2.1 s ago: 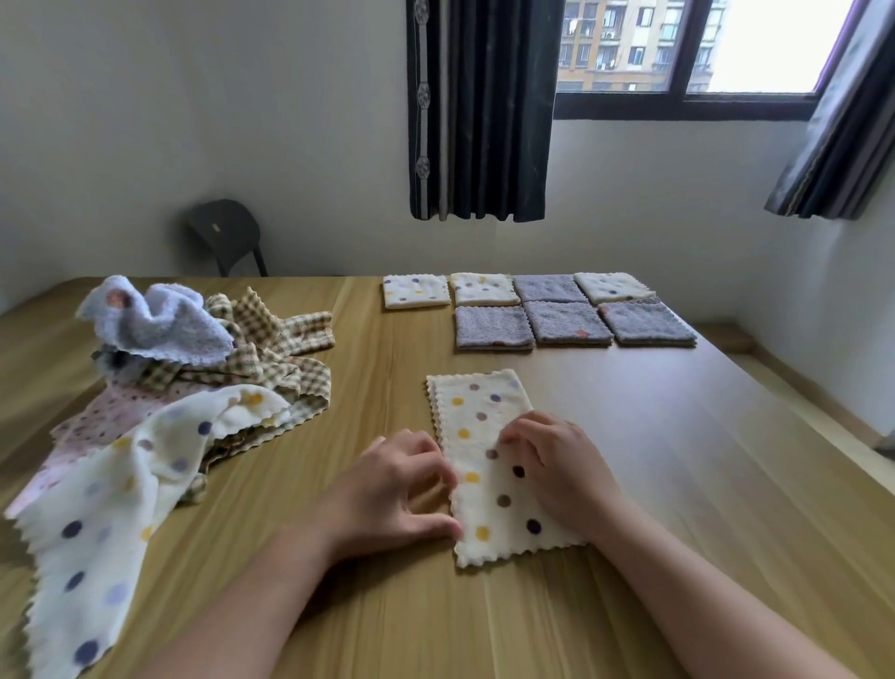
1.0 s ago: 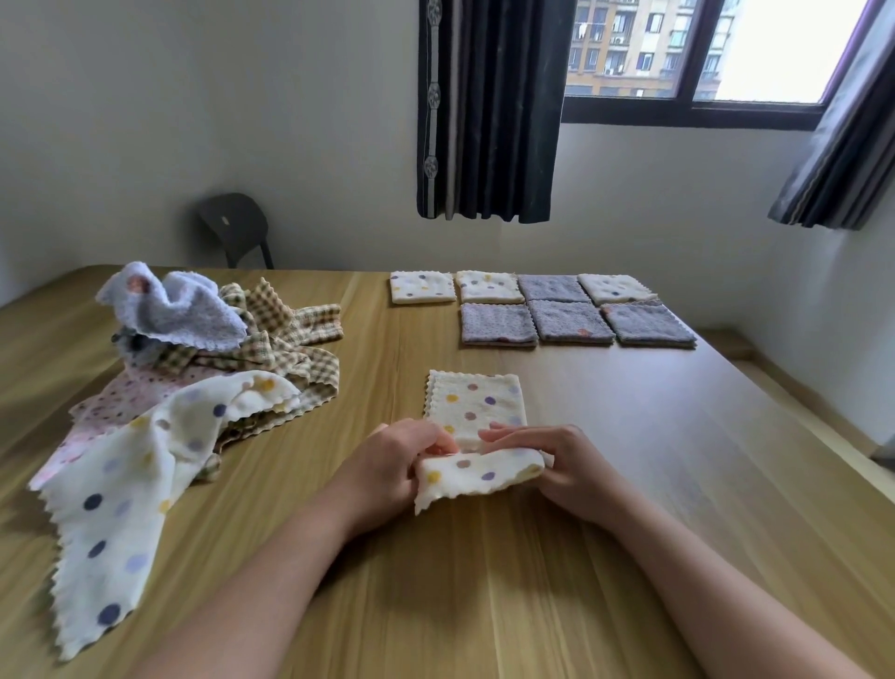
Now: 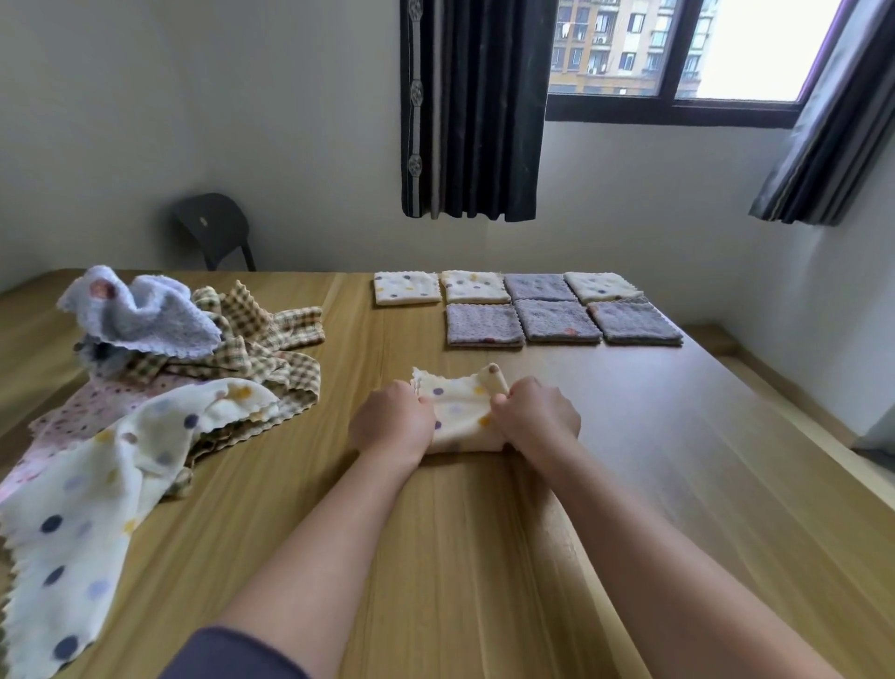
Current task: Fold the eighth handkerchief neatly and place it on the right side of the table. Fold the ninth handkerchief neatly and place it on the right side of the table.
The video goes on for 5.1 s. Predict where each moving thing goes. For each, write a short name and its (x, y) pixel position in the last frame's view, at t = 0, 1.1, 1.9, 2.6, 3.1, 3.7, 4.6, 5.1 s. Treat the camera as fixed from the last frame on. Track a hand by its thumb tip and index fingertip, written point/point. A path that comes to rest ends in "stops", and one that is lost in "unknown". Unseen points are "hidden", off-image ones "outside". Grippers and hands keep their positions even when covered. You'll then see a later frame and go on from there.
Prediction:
cream polka-dot handkerchief: (460, 412) (459, 417) (454, 421) (455, 426) (455, 427) (414, 393) (402, 322) (405, 324)
cream polka-dot handkerchief: (105, 487) (105, 487) (105, 487) (105, 487) (105, 487) (105, 487) (105, 487) (87, 494)
left hand: (409, 392)/(406, 407) (434, 412)/(427, 420) (413, 449)/(414, 439) (414, 463)/(422, 452) (454, 428)/(439, 387) (345, 384)/(326, 355) (322, 380)/(318, 361) (184, 427)/(186, 408)
right hand: (507, 392)/(513, 402) (489, 410)/(475, 406) (467, 426)/(446, 405) (472, 422)/(445, 411) (475, 427)/(456, 415) (410, 402)/(402, 384) (386, 326)/(385, 312) (294, 413)/(279, 392)

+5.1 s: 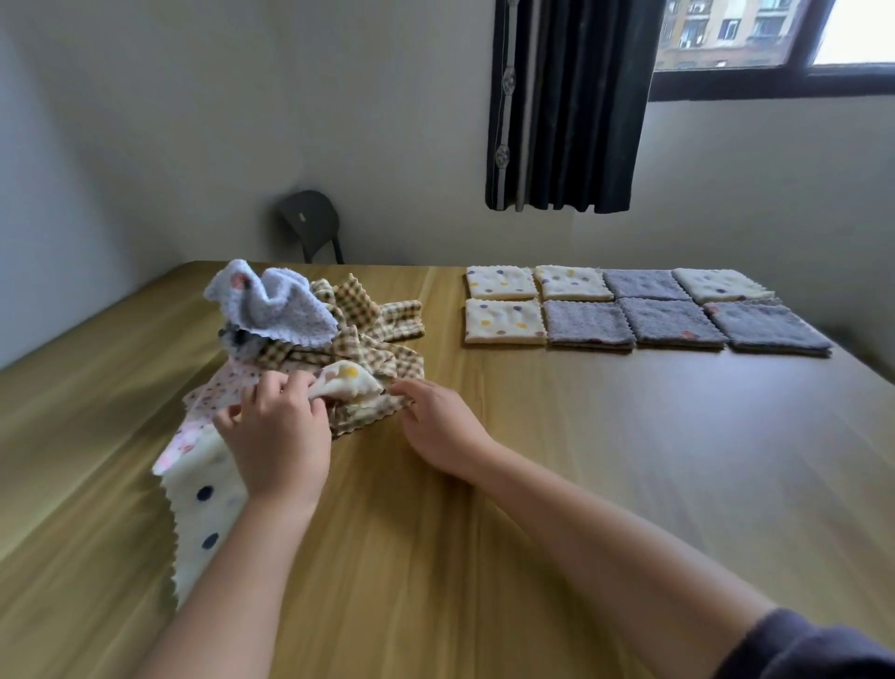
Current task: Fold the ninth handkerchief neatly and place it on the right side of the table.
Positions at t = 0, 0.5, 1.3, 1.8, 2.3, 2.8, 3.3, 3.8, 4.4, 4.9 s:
cream polka-dot handkerchief: (228, 469) (478, 492) (624, 473) (582, 462) (572, 477) (596, 450) (604, 447) (592, 466) (622, 444) (609, 464)
left hand: (306, 413)/(307, 395) (487, 384)/(493, 383) (650, 484)/(601, 442) (518, 421)/(529, 424) (490, 407)/(491, 394) (595, 521)/(583, 477) (490, 446)/(503, 435) (466, 396)/(487, 404) (467, 414)/(498, 407) (481, 396)/(487, 432)
right hand: (405, 407)/(388, 384) (509, 419)/(499, 417) (637, 400)/(628, 404) (638, 406)/(632, 425) (658, 430)/(653, 390) (678, 420)/(680, 406) (712, 434)/(706, 443) (696, 393)/(684, 400) (745, 446)/(728, 440) (713, 418)/(704, 437)

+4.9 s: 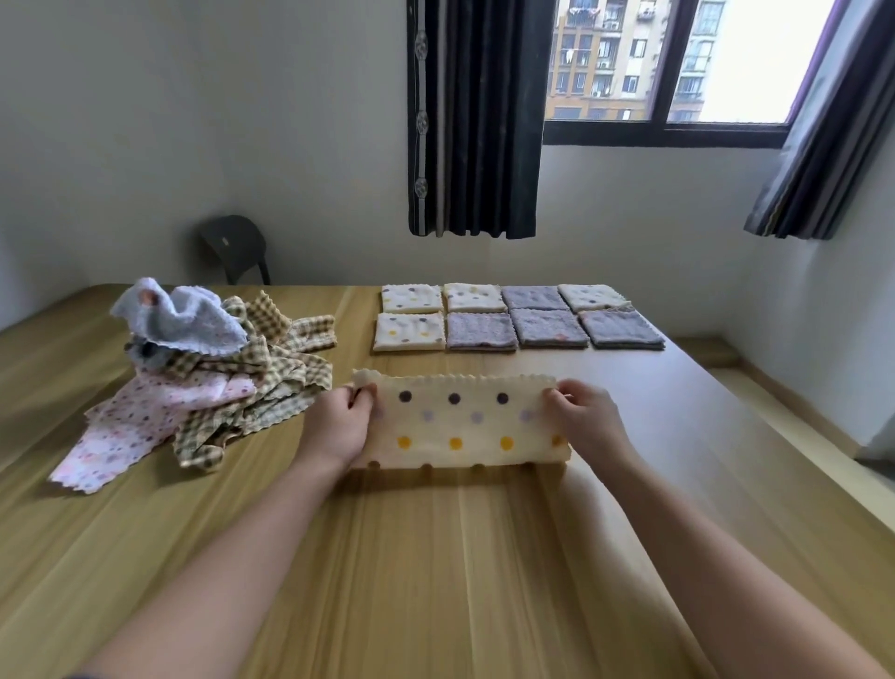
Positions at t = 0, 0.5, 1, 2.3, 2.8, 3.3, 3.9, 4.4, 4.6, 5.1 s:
cream polka-dot handkerchief: (459, 423) (451, 420) (452, 424) (458, 400) (453, 409) (464, 399) (458, 405) (460, 404) (455, 402) (463, 403)
left hand: (370, 384)/(375, 412) (364, 384)/(367, 402) (419, 401)/(424, 366) (428, 416)/(421, 429) (424, 418)/(420, 431) (432, 375)/(427, 394) (415, 376)/(412, 390) (438, 394)/(428, 386) (453, 405)/(452, 379) (451, 379)/(456, 382)
right hand: (550, 390)/(542, 405) (536, 379)/(534, 389) (496, 396)/(498, 381) (475, 450)/(435, 411) (473, 402)/(466, 416) (494, 377)/(491, 397) (497, 384)/(501, 388) (497, 378)/(504, 360) (474, 402)/(467, 383) (519, 385)/(509, 399)

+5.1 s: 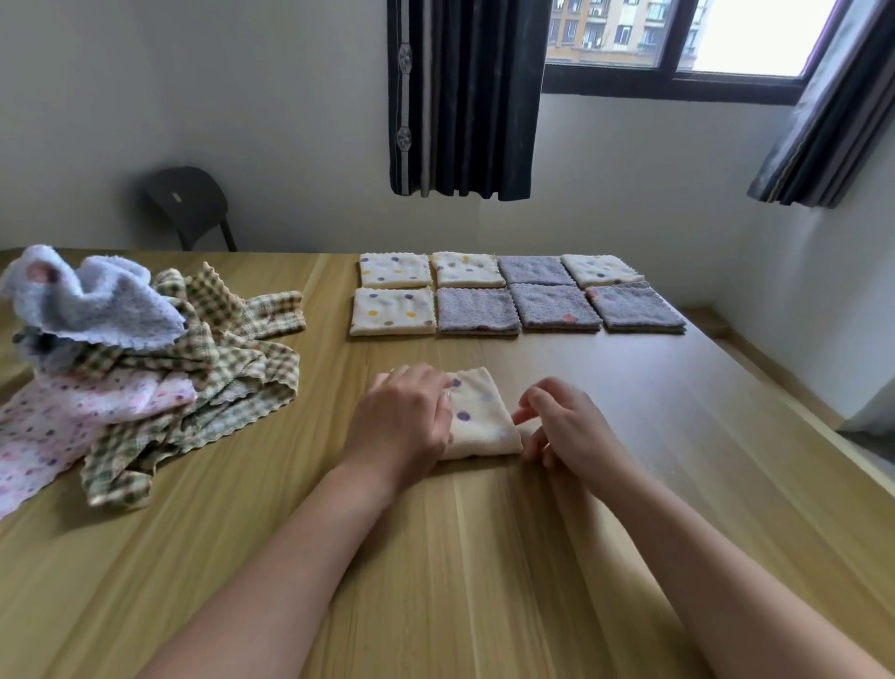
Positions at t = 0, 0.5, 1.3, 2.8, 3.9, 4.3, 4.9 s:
cream polka-dot handkerchief: (464, 414) (456, 418) (456, 420) (437, 420) (434, 420) (445, 418) (477, 426)
left hand: (450, 387)/(454, 385) (455, 413)/(468, 381) (454, 418)/(470, 383) (409, 455)/(410, 450) (391, 406)/(369, 414) (415, 415)/(385, 381) (358, 415)/(364, 385)
right hand: (532, 389)/(520, 407) (488, 403)/(481, 445) (487, 408)/(490, 445) (440, 412)/(437, 378) (438, 411)/(435, 373) (441, 418)/(440, 379) (427, 461)/(412, 417)

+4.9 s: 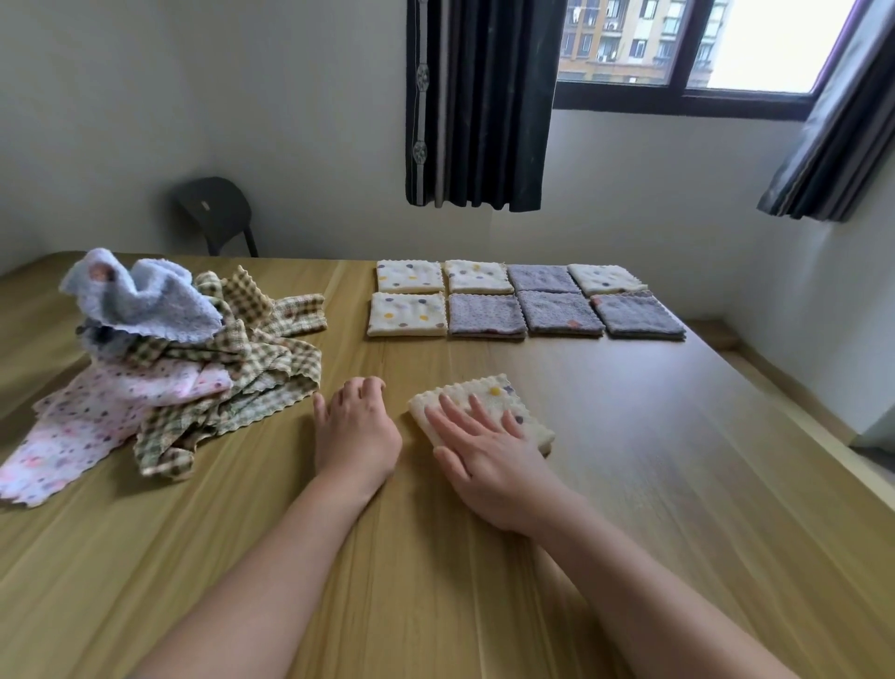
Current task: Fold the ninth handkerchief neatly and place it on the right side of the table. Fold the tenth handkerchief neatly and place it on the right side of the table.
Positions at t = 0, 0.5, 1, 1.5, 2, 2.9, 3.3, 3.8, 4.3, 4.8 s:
cream polka-dot handkerchief: (482, 416) (567, 384) (679, 367) stops
brown checked handkerchief: (242, 311) (242, 311) (242, 311) (242, 311) (242, 311) (285, 282) (424, 388) (460, 407) (455, 416) (452, 417)
left hand: (373, 403)/(379, 377) (421, 414)/(415, 381) (448, 414)/(414, 385) (433, 408)/(423, 385) (241, 405)/(232, 367) (236, 389)/(225, 348) (311, 405)/(312, 390) (406, 420)/(419, 371) (398, 416)/(372, 413) (361, 392)/(354, 392)
right hand: (436, 444)/(423, 405) (513, 394)/(522, 367) (631, 367)/(631, 349) (592, 361)/(593, 330) (310, 377)/(307, 346) (364, 262)/(355, 261) (515, 367)/(500, 377) (497, 406)/(494, 385) (494, 429)/(504, 424) (545, 392)/(550, 403)

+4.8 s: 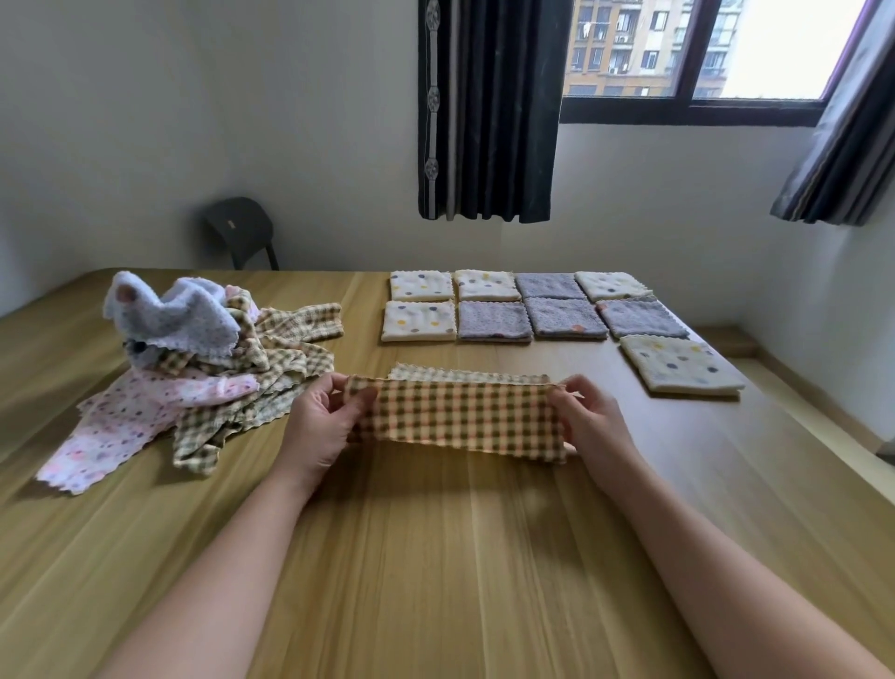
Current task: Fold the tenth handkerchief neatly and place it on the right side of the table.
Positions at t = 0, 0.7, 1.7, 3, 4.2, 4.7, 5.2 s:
brown checked handkerchief: (459, 414) (451, 414) (462, 414) (451, 413) (462, 397) (466, 398) (474, 400)
left hand: (375, 391)/(369, 392) (369, 366)/(365, 388) (442, 411)/(437, 374) (414, 415)/(414, 430) (425, 374)/(418, 384) (466, 394)/(456, 364) (483, 409)/(472, 370)
right hand: (546, 393)/(551, 403) (527, 370)/(529, 375) (485, 405)/(499, 378) (467, 447)/(437, 417) (492, 373)/(500, 379) (492, 371)/(505, 382) (503, 373)/(502, 378)

